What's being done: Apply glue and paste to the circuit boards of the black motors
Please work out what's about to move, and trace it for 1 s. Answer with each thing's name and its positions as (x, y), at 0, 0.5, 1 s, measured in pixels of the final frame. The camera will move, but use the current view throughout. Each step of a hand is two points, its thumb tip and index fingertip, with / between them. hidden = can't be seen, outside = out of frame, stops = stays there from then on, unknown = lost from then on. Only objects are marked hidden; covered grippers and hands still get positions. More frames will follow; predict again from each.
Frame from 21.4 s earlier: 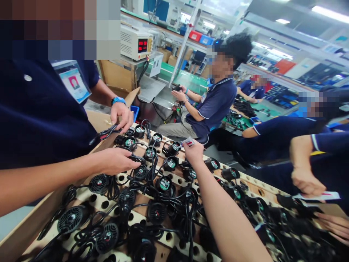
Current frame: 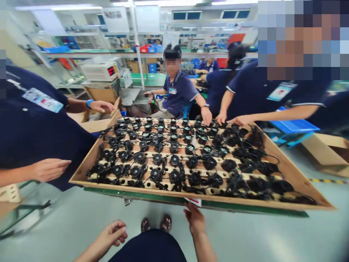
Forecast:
left hand: (127, 226)/(125, 230) (152, 219)/(145, 211) (173, 199)/(165, 195)

